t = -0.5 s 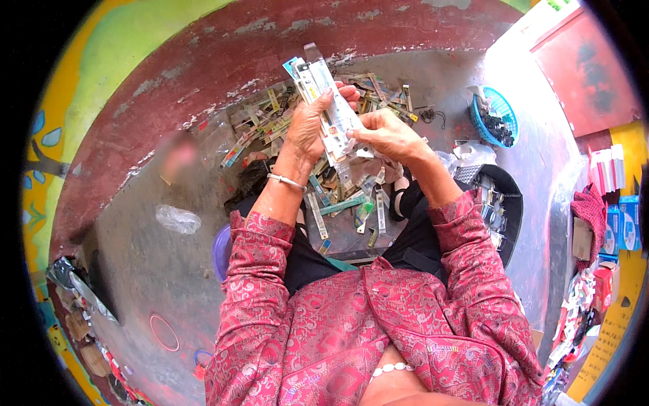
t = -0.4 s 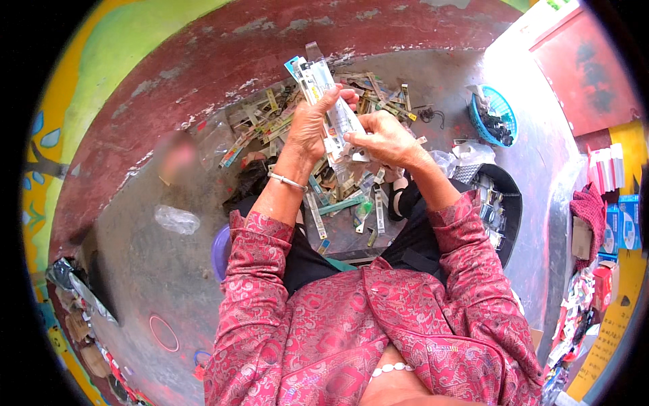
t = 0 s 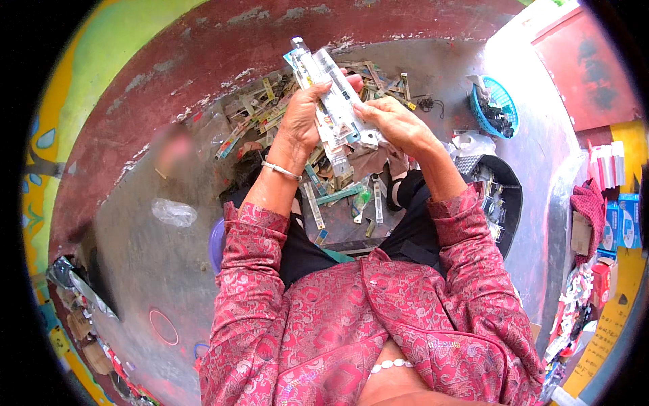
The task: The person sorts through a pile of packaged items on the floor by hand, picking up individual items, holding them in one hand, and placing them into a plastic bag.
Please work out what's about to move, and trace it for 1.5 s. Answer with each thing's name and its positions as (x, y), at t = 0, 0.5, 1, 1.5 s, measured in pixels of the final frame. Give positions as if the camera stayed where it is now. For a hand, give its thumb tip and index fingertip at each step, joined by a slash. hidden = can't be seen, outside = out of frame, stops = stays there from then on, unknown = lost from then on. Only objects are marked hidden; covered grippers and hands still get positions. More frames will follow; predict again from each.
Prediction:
bunch of long flat plastic packages: (328, 101) (336, 112) (338, 117) (292, 100)
crumpled grayish rag: (371, 159) (392, 105) (410, 76) (374, 160)
left hand: (331, 81)/(347, 73) (351, 101)/(355, 90) (354, 108)/(358, 95) (290, 75)/(292, 68)
right hand: (354, 109)/(349, 122) (391, 65)/(389, 76) (414, 46)/(413, 53) (363, 116)/(367, 117)

